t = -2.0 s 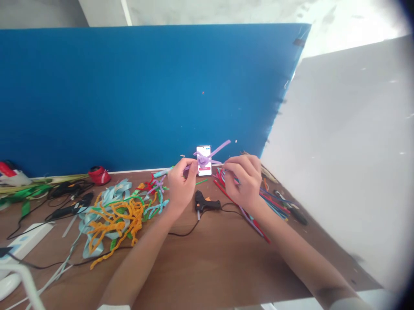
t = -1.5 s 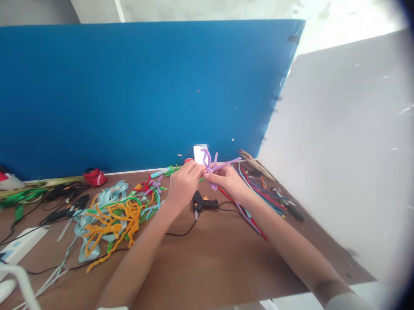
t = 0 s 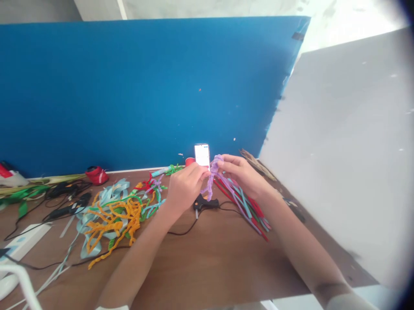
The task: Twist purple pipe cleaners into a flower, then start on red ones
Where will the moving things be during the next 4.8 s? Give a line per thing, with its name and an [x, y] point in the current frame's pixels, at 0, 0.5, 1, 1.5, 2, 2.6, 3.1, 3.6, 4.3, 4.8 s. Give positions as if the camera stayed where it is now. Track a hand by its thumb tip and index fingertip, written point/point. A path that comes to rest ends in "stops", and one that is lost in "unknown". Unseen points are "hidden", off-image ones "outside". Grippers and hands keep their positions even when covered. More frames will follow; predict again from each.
purple pipe cleaner flower: [214, 168] [211, 164] [207, 164] [201, 166] [209, 172] [205, 164] [200, 162] [201, 161] [202, 163] [204, 164]
left hand: [208, 172]/[207, 176] [206, 167]/[202, 180] [205, 164]/[203, 176] [210, 167]/[208, 174] [210, 174]/[206, 176] [211, 165]/[210, 179] [203, 165]/[197, 175] [201, 166]/[197, 173] [203, 168]/[198, 173] [204, 171]/[202, 173]
right hand: [216, 161]/[215, 168] [212, 171]/[214, 171] [216, 164]/[217, 170] [218, 162]/[217, 177] [213, 174]/[212, 180] [212, 175]/[217, 183] [206, 171]/[208, 186] [205, 171]/[203, 179] [205, 171]/[206, 185] [209, 172]/[209, 173]

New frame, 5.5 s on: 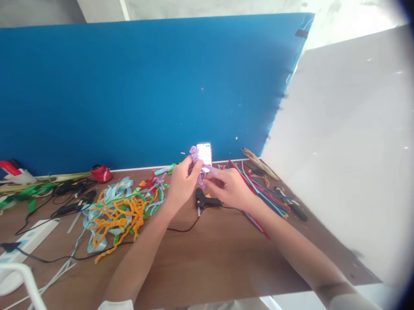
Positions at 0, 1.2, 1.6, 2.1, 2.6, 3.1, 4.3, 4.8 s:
purple pipe cleaner flower: [196, 158] [205, 165] [206, 164] stops
left hand: [203, 162]/[200, 170] [209, 167]/[209, 170] [208, 168]/[207, 172] [206, 169]/[203, 168] [212, 166]/[209, 172] [210, 164]/[206, 166] [207, 167]/[205, 171] [207, 167]/[207, 164]
right hand: [205, 180]/[208, 188] [212, 164]/[214, 175] [211, 166]/[210, 169] [209, 168]/[211, 174] [210, 171]/[212, 178] [216, 159]/[211, 173] [211, 170]/[215, 179] [211, 167]/[211, 169]

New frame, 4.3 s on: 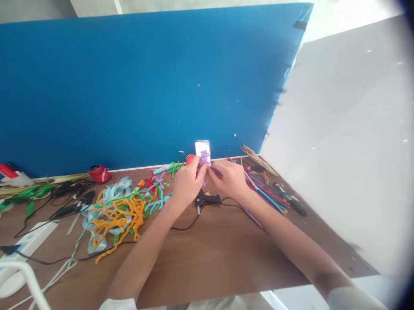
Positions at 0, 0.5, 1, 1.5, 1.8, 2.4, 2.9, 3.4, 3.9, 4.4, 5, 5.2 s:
purple pipe cleaner flower: [204, 159] [205, 160] [203, 159] [206, 160] [211, 163] [209, 163] [204, 164] [200, 164] [209, 172] [207, 171] [208, 162] [206, 162]
left hand: [205, 165]/[203, 168] [205, 165]/[205, 161] [205, 164]/[205, 157] [207, 165]/[205, 157] [208, 166]/[206, 165] [209, 167]/[205, 167] [208, 167]/[207, 169] [209, 164]/[210, 169] [208, 170]/[212, 172] [212, 171]/[213, 163] [212, 165]/[203, 179] [212, 162]/[208, 177]
right hand: [209, 168]/[213, 177] [209, 165]/[209, 166] [208, 166]/[208, 171] [208, 170]/[207, 168] [209, 167]/[210, 167] [212, 163]/[212, 167] [211, 164]/[214, 169] [212, 167]/[208, 170] [212, 161]/[217, 175] [214, 168]/[219, 173] [213, 172]/[218, 177] [212, 170]/[219, 177]

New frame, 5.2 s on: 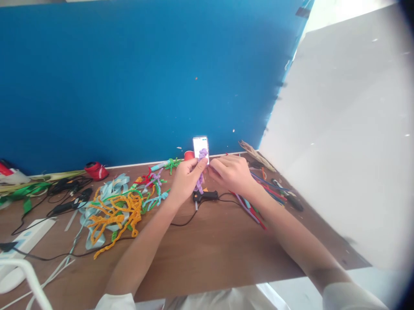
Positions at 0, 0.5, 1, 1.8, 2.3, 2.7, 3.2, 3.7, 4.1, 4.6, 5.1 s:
left hand: [208, 158]/[204, 174] [208, 162]/[200, 174] [209, 163]/[205, 173] [206, 164]/[207, 171] [211, 162]/[209, 172] [212, 162]/[207, 168] [210, 159]/[208, 164] [208, 159]/[205, 166] [210, 165]/[205, 171] stops
right hand: [209, 166]/[216, 174] [208, 158]/[210, 171] [207, 162]/[205, 167] [210, 174]/[207, 176] [219, 180]/[203, 184] [209, 169]/[204, 174] [210, 169]/[214, 185] [208, 173]/[203, 171] [210, 167]/[216, 171] [206, 168]/[206, 176] [210, 160]/[208, 175]

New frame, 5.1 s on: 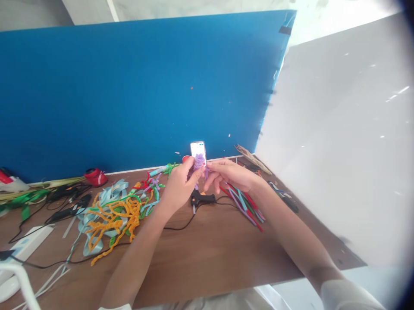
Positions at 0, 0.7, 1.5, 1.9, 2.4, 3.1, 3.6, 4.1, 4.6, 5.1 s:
purple pipe cleaner flower: [200, 162] [197, 161] [199, 166] [195, 165] [195, 165] [192, 167] [191, 166] [189, 165] [189, 169] [191, 171]
left hand: [204, 169]/[200, 174] [204, 166]/[202, 168] [206, 171]/[205, 175] [202, 168]/[200, 172] [201, 169]/[198, 175] [202, 172]/[199, 179] [204, 172]/[196, 180] [203, 168]/[197, 177] [202, 170]/[198, 179] [203, 172]/[198, 183]
right hand: [204, 163]/[203, 178] [203, 166]/[204, 157] [211, 151]/[208, 170] [202, 165]/[204, 164] [198, 170]/[205, 175] [198, 172]/[206, 181] [210, 173]/[209, 181] [204, 171]/[201, 174] [203, 172]/[197, 174] [202, 171]/[200, 178]

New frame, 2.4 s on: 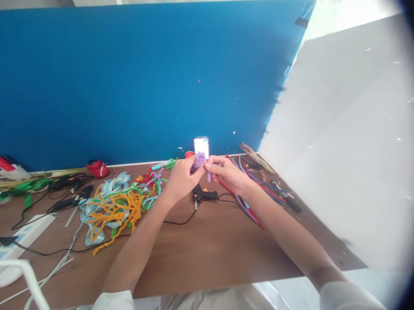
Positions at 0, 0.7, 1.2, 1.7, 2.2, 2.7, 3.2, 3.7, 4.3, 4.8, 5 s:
purple pipe cleaner flower: [200, 160] [198, 162] [196, 162] [194, 160] [194, 164] [196, 166] [197, 165] [190, 162] [196, 162] [191, 158] [192, 159]
left hand: [206, 164]/[202, 170] [208, 168]/[204, 174] [210, 168]/[201, 175] [208, 164]/[202, 172] [208, 166]/[203, 175] [208, 168]/[202, 179] [209, 167]/[204, 177] [208, 164]/[203, 170] [207, 163]/[206, 169] [208, 161]/[203, 168] [204, 159]/[203, 166]
right hand: [204, 165]/[210, 171] [204, 167]/[212, 177] [216, 169]/[214, 177] [209, 167]/[206, 170] [208, 167]/[201, 170] [208, 167]/[205, 174] [208, 164]/[205, 169] [212, 168]/[206, 165] [208, 168]/[214, 174] [211, 165]/[212, 169] [207, 162]/[212, 164]

